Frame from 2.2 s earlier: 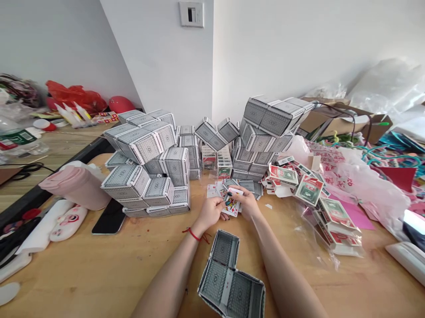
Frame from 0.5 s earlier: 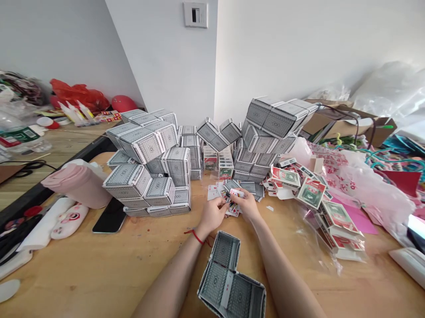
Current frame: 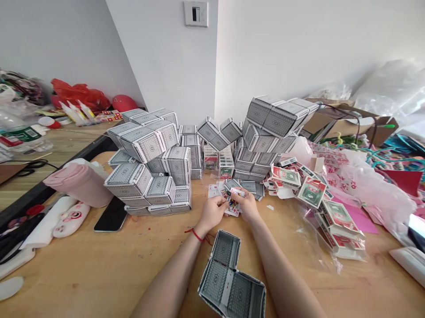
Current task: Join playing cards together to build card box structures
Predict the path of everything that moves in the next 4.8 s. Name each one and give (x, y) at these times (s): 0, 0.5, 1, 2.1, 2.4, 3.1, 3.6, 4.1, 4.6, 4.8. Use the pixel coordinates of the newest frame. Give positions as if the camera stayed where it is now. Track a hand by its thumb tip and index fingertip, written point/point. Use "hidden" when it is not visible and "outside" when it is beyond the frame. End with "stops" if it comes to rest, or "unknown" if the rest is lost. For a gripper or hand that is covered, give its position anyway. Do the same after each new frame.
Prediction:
pair of playing cards: (233, 203) (233, 204) (233, 204) (234, 204) (233, 202) (224, 198) (224, 199) (225, 197) (223, 195) (223, 194)
left hand: (230, 202)/(229, 207) (230, 202)/(227, 208) (229, 199)/(227, 207) (229, 200)/(227, 207) (229, 201)/(227, 207) (219, 194)/(220, 195) (217, 193)/(217, 200) (221, 196)/(219, 197) stops
right hand: (231, 194)/(232, 190) (230, 193)/(232, 191) (232, 194)/(233, 190) (232, 194)/(238, 191) (234, 191)/(234, 185) (229, 195)/(228, 197) (228, 197)/(227, 198) (230, 194)/(229, 194) (233, 191)/(227, 192) (231, 193)/(226, 191)

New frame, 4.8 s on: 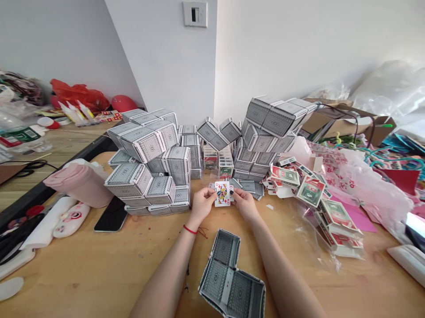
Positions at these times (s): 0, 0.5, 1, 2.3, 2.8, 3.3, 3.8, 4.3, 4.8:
left hand: (219, 195)/(217, 196) (221, 196)/(220, 198) (218, 195)/(218, 196) (221, 195)/(221, 196) (219, 195)/(220, 195) (226, 200)/(227, 203) (226, 199)/(227, 202) (220, 195)/(219, 196) (217, 193)/(216, 193)
right hand: (231, 193)/(226, 191) (231, 195)/(230, 190) (230, 195)/(226, 192) (237, 186)/(226, 186) (233, 192)/(228, 194) (235, 194)/(232, 190) (237, 192)/(234, 189) (231, 194)/(227, 191) (230, 195)/(227, 191)

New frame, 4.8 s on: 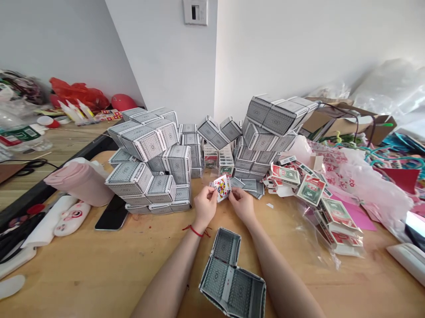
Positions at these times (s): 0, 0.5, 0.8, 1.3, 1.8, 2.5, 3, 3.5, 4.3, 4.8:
pair of playing cards: (222, 187) (224, 187) (225, 190) (227, 194) (224, 195) stops
left hand: (217, 192)/(217, 192) (219, 192)/(218, 194) (218, 191)/(218, 192) (221, 195)/(221, 197) (218, 194)/(219, 192) (217, 192)/(217, 185) (217, 191)/(217, 187) (216, 191)/(218, 182) (217, 192)/(219, 187) (218, 194)/(220, 189)
right hand: (230, 194)/(227, 190) (232, 193)/(231, 191) (238, 185)/(230, 185) (233, 188)/(227, 189) (229, 192)/(231, 202) (230, 190)/(226, 183) (229, 191)/(226, 182) (228, 192)/(226, 182) (228, 193)/(225, 186) (229, 193)/(226, 188)

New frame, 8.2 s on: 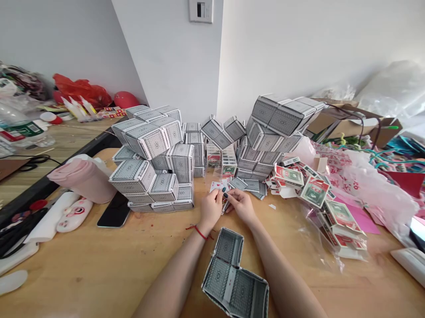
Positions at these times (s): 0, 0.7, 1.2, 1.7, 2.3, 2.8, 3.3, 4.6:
pair of playing cards: (226, 203) (226, 194) (224, 203) (224, 196) (223, 196) (222, 196) (221, 198) (222, 201)
left hand: (221, 192)/(223, 198) (220, 193)/(223, 192) (221, 190)/(223, 188) (217, 190)/(219, 198) (216, 192)/(220, 192) (216, 193)/(219, 192) (215, 193)/(217, 193) (221, 191)/(225, 190)
right hand: (227, 195)/(227, 198) (233, 191)/(230, 185) (226, 197)/(226, 196) (228, 193)/(229, 192) (228, 192)/(229, 192) (228, 193)/(227, 192) (226, 195)/(227, 194) (227, 195)/(220, 201)

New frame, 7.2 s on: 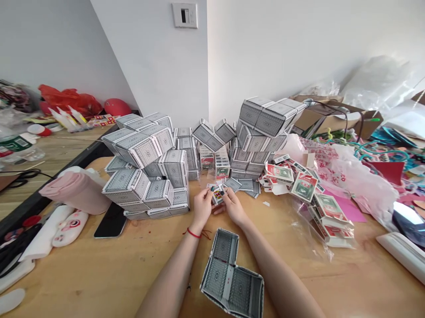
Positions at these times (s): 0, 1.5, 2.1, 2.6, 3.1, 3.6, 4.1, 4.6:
left hand: (214, 190)/(217, 192) (214, 193)/(212, 185) (215, 193)/(211, 190) (214, 193)/(214, 193) (213, 193)/(214, 194) (218, 196)/(214, 185) (216, 195)/(219, 190) (217, 196)/(215, 193)

